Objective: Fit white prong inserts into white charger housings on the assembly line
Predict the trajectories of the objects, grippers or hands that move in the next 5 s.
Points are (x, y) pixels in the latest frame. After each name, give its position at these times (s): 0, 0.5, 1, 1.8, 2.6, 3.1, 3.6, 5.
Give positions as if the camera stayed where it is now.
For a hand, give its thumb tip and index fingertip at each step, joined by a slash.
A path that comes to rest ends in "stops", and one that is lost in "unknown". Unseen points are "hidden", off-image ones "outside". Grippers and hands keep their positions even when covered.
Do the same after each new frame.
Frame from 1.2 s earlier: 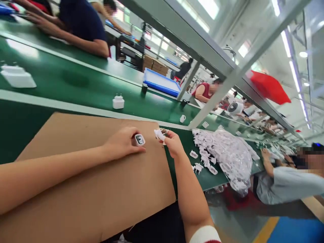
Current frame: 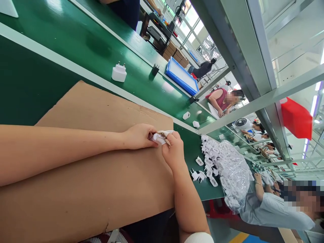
white charger housing: (154, 138) (157, 138) (157, 135) (136, 88) (118, 79) stops
white charger housing: (186, 115) (186, 115) (186, 115) (186, 115) (180, 127) (174, 144) (169, 142) (134, 83)
white prong insert: (158, 138) (159, 136) (159, 131) (137, 83) (120, 72) stops
white prong insert: hidden hidden hidden (197, 144) (202, 149) (176, 143) (170, 139) (140, 80)
left hand: (160, 145)/(153, 142) (162, 145)/(156, 142) (161, 142)/(159, 131) (146, 93)/(139, 84) (173, 121)/(169, 119) (169, 145)/(165, 141) (169, 144)/(160, 143) (145, 88)/(131, 73)
right hand: (165, 143)/(158, 136) (163, 142)/(158, 136) (186, 171)/(202, 164) (182, 138)/(185, 139) (185, 139)/(186, 134) (175, 143)/(170, 141) (174, 142)/(168, 143) (189, 151)/(188, 149)

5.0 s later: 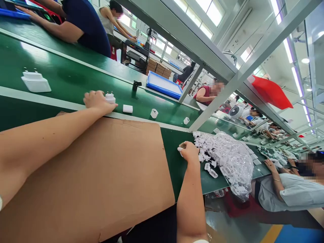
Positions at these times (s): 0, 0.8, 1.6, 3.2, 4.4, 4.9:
white charger housing: (110, 101) (90, 98) (90, 98) (90, 98) hidden hidden
white charger housing: (128, 109) (145, 137) (141, 146) hidden (94, 99) (94, 99)
white charger housing: (154, 113) (154, 113) (154, 113) (154, 113) (145, 145) (139, 144)
white prong insert: (110, 96) (89, 92) (89, 92) (89, 92) hidden hidden
white prong insert: (181, 148) (157, 144) (135, 142) hidden (95, 94) (95, 94)
white prong insert: hidden hidden hidden hidden (157, 140) (145, 141)
left hand: (123, 102)/(107, 93) (149, 143)/(145, 133) (148, 151)/(144, 151) unknown
right hand: (180, 149)/(179, 148) (156, 146)/(161, 137) (150, 146)/(145, 142) (186, 147)/(189, 144) (157, 141)/(158, 135) (149, 145)/(151, 138)

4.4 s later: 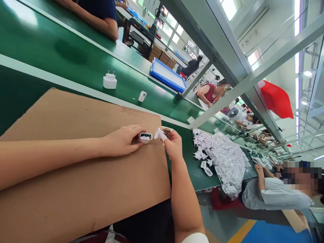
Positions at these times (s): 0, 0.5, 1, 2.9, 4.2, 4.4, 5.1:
white charger housing: (146, 137) (138, 135) (132, 138) (54, 54) stops
white charger housing: (142, 97) (142, 97) (142, 97) hidden (147, 137) (148, 138) (144, 138)
white prong insert: (159, 134) (149, 133) (139, 136) (52, 46) stops
white prong insert: hidden hidden hidden (188, 135) (155, 135) (157, 135) (147, 136)
left hand: (144, 143)/(147, 134) (144, 149)/(147, 131) (141, 145)/(142, 142) unknown
right hand: (159, 134)/(160, 128) (151, 137)/(153, 131) (145, 138)/(143, 136) (189, 140)/(189, 135) (152, 136)/(157, 129) (157, 133)/(162, 130) (156, 138)/(148, 134)

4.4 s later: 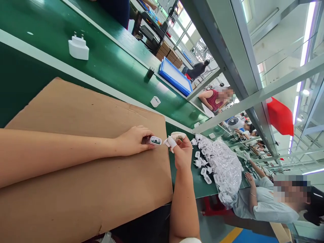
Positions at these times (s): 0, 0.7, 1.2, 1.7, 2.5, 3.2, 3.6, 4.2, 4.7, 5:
white charger housing: (156, 141) (151, 141) (153, 140) (154, 140) (154, 141) (154, 141) (137, 88) (127, 83) stops
white charger housing: (155, 102) (155, 102) (155, 102) (155, 102) (155, 102) (155, 102) (155, 102) (151, 121) (148, 137) (149, 137)
white prong insert: (169, 142) (155, 140) (156, 139) (156, 139) (157, 138) (157, 140) (138, 84) (131, 77) stops
white prong insert: hidden hidden hidden hidden hidden hidden hidden (178, 137) (167, 142) (161, 147)
left hand: (157, 146)/(151, 143) (156, 145)/(148, 144) (156, 146)/(150, 144) (156, 145)/(150, 145) (155, 145)/(149, 144) (156, 146)/(151, 144) (142, 92)/(134, 92) unknown
right hand: (167, 139)/(171, 135) (163, 142)/(157, 137) (164, 141)/(160, 139) (164, 144)/(157, 137) (164, 144)/(157, 137) (160, 141)/(158, 136) (182, 141)/(185, 137) (174, 136)/(174, 128) (166, 139)/(167, 133) (156, 148)/(157, 143)

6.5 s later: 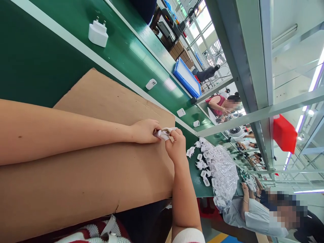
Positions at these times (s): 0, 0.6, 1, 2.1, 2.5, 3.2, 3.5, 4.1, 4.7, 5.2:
white charger housing: (159, 135) (168, 137) (169, 104) (118, 45) stops
white charger housing: (151, 84) (151, 84) (151, 84) (178, 142) (174, 141) (172, 140) (170, 141) (176, 140) (143, 71) (143, 71)
white charger housing: (181, 113) (181, 113) (181, 113) (181, 113) (181, 113) (181, 113) (181, 113) (181, 113) (174, 111) (169, 110)
white prong insert: (164, 134) (169, 135) (175, 101) (120, 35) stops
white prong insert: hidden hidden hidden (196, 144) (181, 138) (170, 138) (168, 138) (175, 136) (146, 65) (146, 65)
left hand: (161, 140)/(154, 138) (163, 140)/(155, 139) (164, 104)/(158, 104) (168, 140)/(163, 134) (165, 143)/(163, 138) (164, 143)/(156, 141) (164, 143)/(155, 140) (167, 137)/(161, 134) (155, 78)/(140, 55) (160, 114)/(154, 101)
right hand: (167, 138)/(162, 135) (167, 137)/(164, 137) (187, 142)/(194, 137) (184, 138)/(183, 133) (173, 135)/(176, 130) (169, 142)/(164, 135) (170, 143)/(163, 136) (172, 137)/(179, 127) (182, 140)/(188, 136) (176, 143)/(183, 133)

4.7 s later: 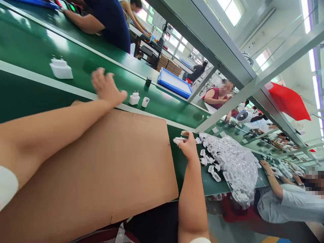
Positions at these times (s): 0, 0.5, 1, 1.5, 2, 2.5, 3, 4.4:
white charger housing: (137, 109) (138, 112) (145, 139) (145, 140) (148, 141) (137, 97) (129, 94) (129, 94)
white charger housing: (146, 102) (146, 102) (146, 102) (146, 102) (146, 102) (146, 102) hidden (149, 139)
white prong insert: (179, 140) (170, 141) (155, 139) (153, 139) (150, 137) (138, 93) (130, 89) (130, 89)
white prong insert: hidden hidden hidden hidden hidden hidden (183, 132) (157, 137)
left hand: (131, 90)/(113, 75) (143, 121)/(135, 111) (152, 146)/(149, 144) (152, 146)/(146, 145) (156, 145)/(152, 142) (145, 99)/(132, 97) unknown
right hand: (175, 139)/(181, 134) (164, 143)/(171, 132) (160, 141)/(157, 136) (159, 144)/(153, 140) (154, 138)/(160, 126) (190, 141)/(194, 137) (182, 132)/(182, 129) (155, 136)/(157, 131)

